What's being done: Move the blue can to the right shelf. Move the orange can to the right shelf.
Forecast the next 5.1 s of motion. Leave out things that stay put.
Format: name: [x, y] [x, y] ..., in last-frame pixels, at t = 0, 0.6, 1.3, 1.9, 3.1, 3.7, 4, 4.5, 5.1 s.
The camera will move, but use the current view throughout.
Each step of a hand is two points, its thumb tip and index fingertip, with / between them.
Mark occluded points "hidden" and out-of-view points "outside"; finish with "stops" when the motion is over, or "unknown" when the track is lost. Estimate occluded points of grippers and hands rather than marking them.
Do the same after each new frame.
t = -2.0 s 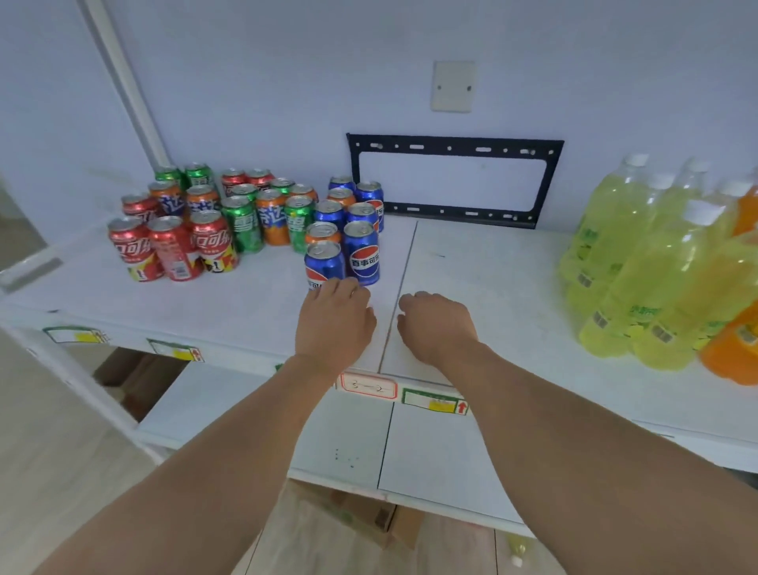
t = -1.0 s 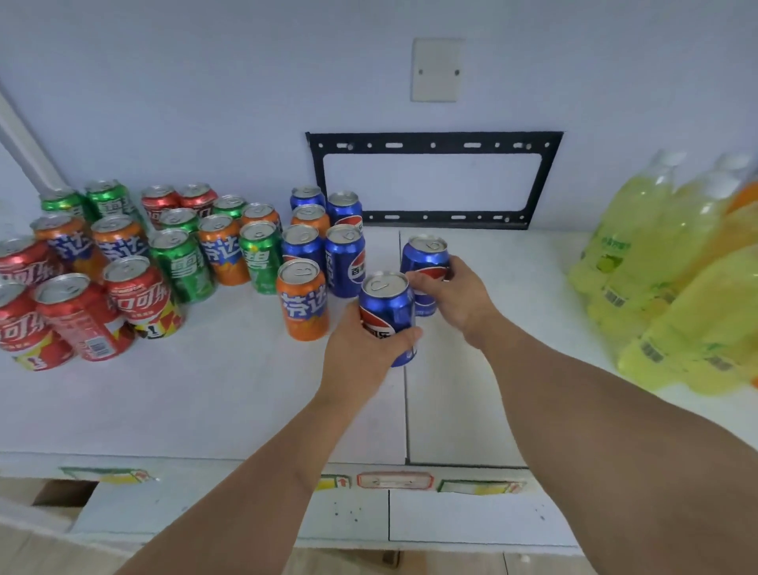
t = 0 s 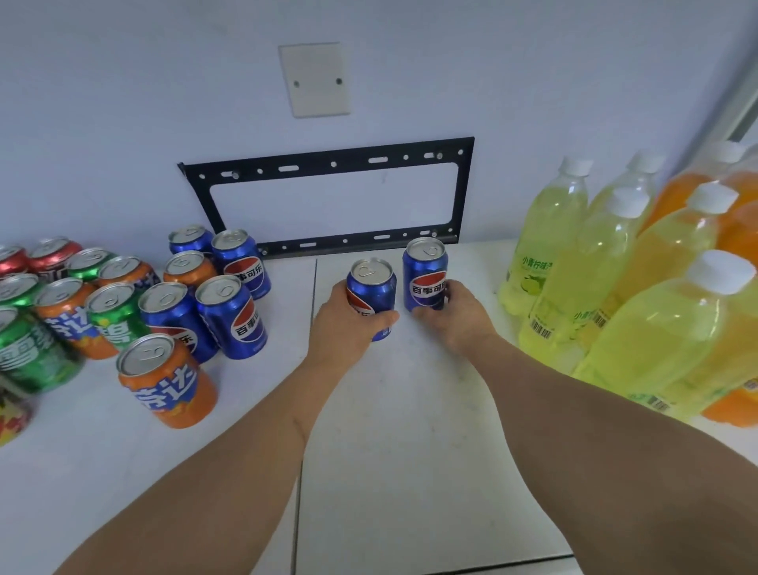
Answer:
blue Pepsi can: [371, 296] [380, 280] stops
blue Pepsi can: [176, 318] [176, 318] [176, 318] [169, 314] [375, 355] [388, 344] [389, 338] [387, 330] [387, 330]
blue Pepsi can: [232, 315] [232, 315] [232, 315] [230, 316] [441, 341] [449, 324] stops
left hand: [396, 314]/[361, 283] [395, 305]/[365, 279] [163, 362]/[161, 358] [192, 318]/[177, 299] [392, 305]/[368, 306] [420, 314]/[392, 297] [421, 317]/[393, 295] [349, 395]/[337, 380] outside
right hand: [415, 305]/[434, 290] [429, 348]/[436, 345] [243, 361]/[261, 341] [202, 326]/[241, 294] [418, 336]/[442, 304] [435, 360]/[463, 327] [460, 388]/[466, 368] [414, 448]/[419, 428] outside

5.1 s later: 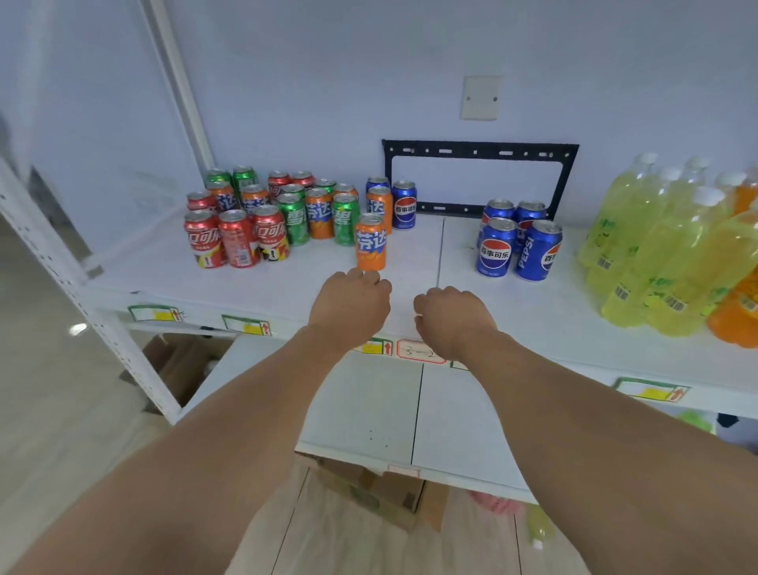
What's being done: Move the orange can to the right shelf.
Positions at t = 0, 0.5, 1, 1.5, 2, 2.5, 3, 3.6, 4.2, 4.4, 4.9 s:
orange Fanta can: [371, 242] [371, 242] [370, 238] [369, 247] [363, 242] [385, 233] [386, 223] stops
orange Fanta can: [379, 204] [379, 204] [379, 204] [378, 204] [396, 220] [431, 225] stops
left hand: [373, 303]/[368, 307] [321, 266]/[320, 264] [381, 250]/[359, 226] [381, 250]/[367, 231] [369, 237]/[371, 227] [399, 225]/[388, 220] [399, 223]/[390, 209] [403, 227]/[392, 212] [378, 180]/[375, 168] [379, 192]/[371, 167] [386, 196]/[375, 182]
right hand: [418, 307]/[421, 303] [364, 285]/[372, 280] [393, 199]/[410, 204] [368, 202]/[381, 204] [387, 206]/[399, 214] [414, 217]/[439, 211] [410, 228]/[441, 219] [404, 229]/[410, 239] [395, 181]/[414, 170] [393, 196]/[416, 183] [399, 201]/[415, 192]

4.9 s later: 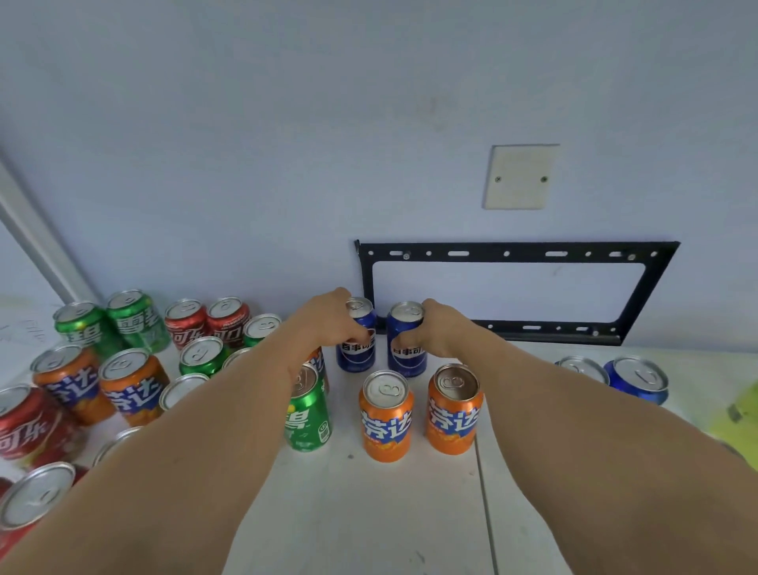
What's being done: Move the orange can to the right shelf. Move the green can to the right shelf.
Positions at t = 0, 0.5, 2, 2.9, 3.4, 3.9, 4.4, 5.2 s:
blue Pepsi can: [356, 336] [366, 327] outside outside outside stops
blue Pepsi can: [406, 339] [450, 298] outside outside stops
left hand: [369, 338]/[349, 308] [392, 308]/[370, 279] outside outside outside outside outside [209, 474]/[173, 404]
right hand: [394, 344]/[415, 317] [430, 285]/[461, 264] outside outside outside outside outside [263, 410]/[329, 375]

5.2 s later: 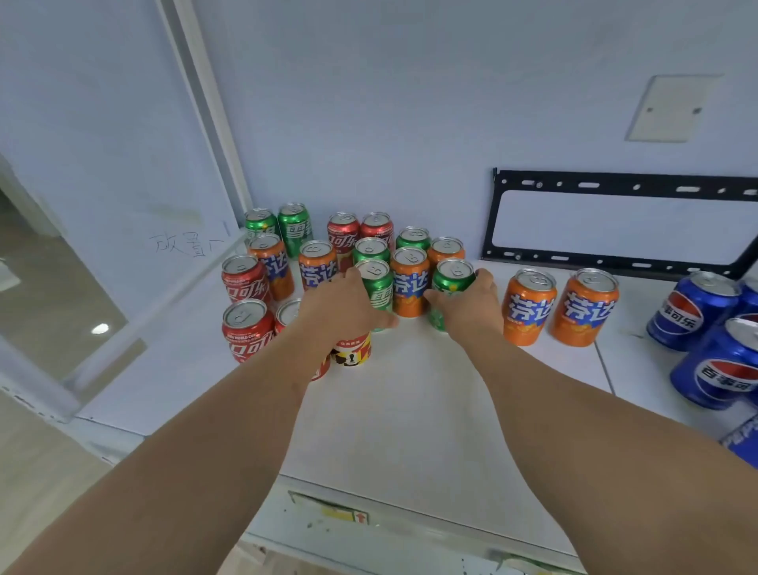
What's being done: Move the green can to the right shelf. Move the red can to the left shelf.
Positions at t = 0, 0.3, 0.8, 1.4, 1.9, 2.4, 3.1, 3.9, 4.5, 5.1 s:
green Sprite can: [375, 292] [375, 293] [378, 294] [405, 261] [347, 345] [335, 403] [321, 414] [301, 417] stops
green Sprite can: [450, 293] [436, 299] [429, 304] [478, 344] [474, 420] [420, 444] [393, 437] [378, 421] stops
red Coca-Cola can: [296, 326] [296, 326] [296, 326] [296, 326] [296, 326] [296, 326] [296, 326] [296, 326] [298, 325] [187, 253]
red Coca-Cola can: [351, 339] [351, 339] [351, 339] [351, 339] [351, 339] [351, 339] [351, 339] [351, 339] [340, 309] [252, 267]
left hand: [408, 319]/[360, 278] [368, 334]/[348, 285] [392, 286]/[364, 274] [429, 246]/[400, 216] [379, 327]/[346, 291] [365, 409]/[349, 352] [348, 424]/[340, 369] [301, 334]/[304, 304] [303, 328]/[310, 301] [160, 223]/[196, 231]
right hand: [428, 291]/[475, 273] [416, 293]/[454, 283] [411, 298]/[446, 281] [461, 316]/[488, 312] [452, 379]/[485, 367] [395, 412]/[450, 395] [371, 430]/[428, 392] [335, 336]/[364, 298] [331, 321]/[335, 302] [227, 251]/[267, 225]

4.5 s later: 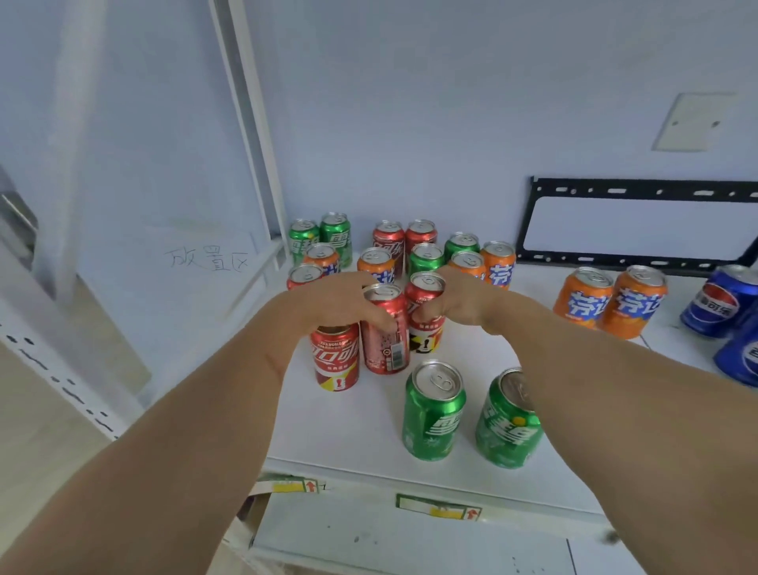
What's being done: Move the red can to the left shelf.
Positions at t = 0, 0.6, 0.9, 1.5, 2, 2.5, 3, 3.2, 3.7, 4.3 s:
red Coca-Cola can: [385, 330] [273, 264] [219, 327] [237, 384] [241, 382] stops
red Coca-Cola can: [424, 312] [365, 272] [315, 337] [315, 409] [316, 396] stops
red Coca-Cola can: [335, 353] [335, 353] [335, 353] [335, 353] [335, 353] [335, 353] [331, 332] [345, 326] [337, 319] [333, 325]
red Coca-Cola can: [304, 280] [304, 280] [304, 280] [304, 280] [304, 280] [304, 280] [305, 301] [309, 299] [290, 311] [275, 316]
left hand: [402, 331]/[394, 306] [272, 231]/[296, 240] [250, 314]/[246, 287] [240, 406]/[254, 346] [251, 401]/[252, 342] [258, 335]/[261, 292] [298, 290]/[299, 271] [309, 306]/[316, 283] [295, 321]/[308, 290] [281, 333]/[289, 295]
right hand: [415, 324]/[411, 306] [340, 258]/[367, 232] [280, 324]/[325, 291] [283, 411]/[335, 364] [286, 405]/[334, 354] [290, 326]/[349, 311] [295, 343]/[338, 319] [322, 339]/[354, 300] [323, 333]/[340, 286] [312, 342]/[338, 298]

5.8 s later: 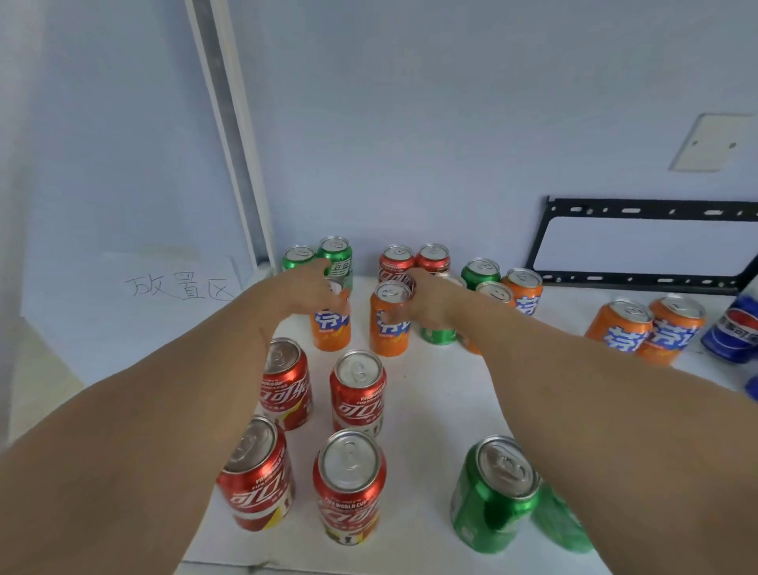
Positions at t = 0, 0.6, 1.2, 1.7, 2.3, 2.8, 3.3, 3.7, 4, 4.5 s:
orange Fanta can: [618, 327] [618, 327] [618, 327] [618, 327] [618, 327] [618, 327] [618, 327] [618, 327] [618, 338] [590, 335]
orange Fanta can: [669, 331] [669, 331] [669, 331] [669, 331] [669, 331] [669, 331] [669, 331] [669, 331] [666, 333] [640, 331]
orange Fanta can: [330, 317] [342, 312] [487, 295] outside outside [751, 522] [740, 521] stops
orange Fanta can: [390, 319] [413, 320] [613, 315] outside outside outside outside stops
left hand: [351, 311]/[329, 263] [363, 327]/[346, 287] [532, 306]/[477, 252] outside outside outside/[744, 463] outside/[718, 423] outside/[741, 369] [665, 350]/[637, 304] [656, 345]/[598, 295]
right hand: [378, 317]/[405, 282] [397, 324]/[419, 286] [601, 290]/[625, 270] outside outside outside outside outside [723, 345]/[720, 300] [664, 334]/[672, 295]

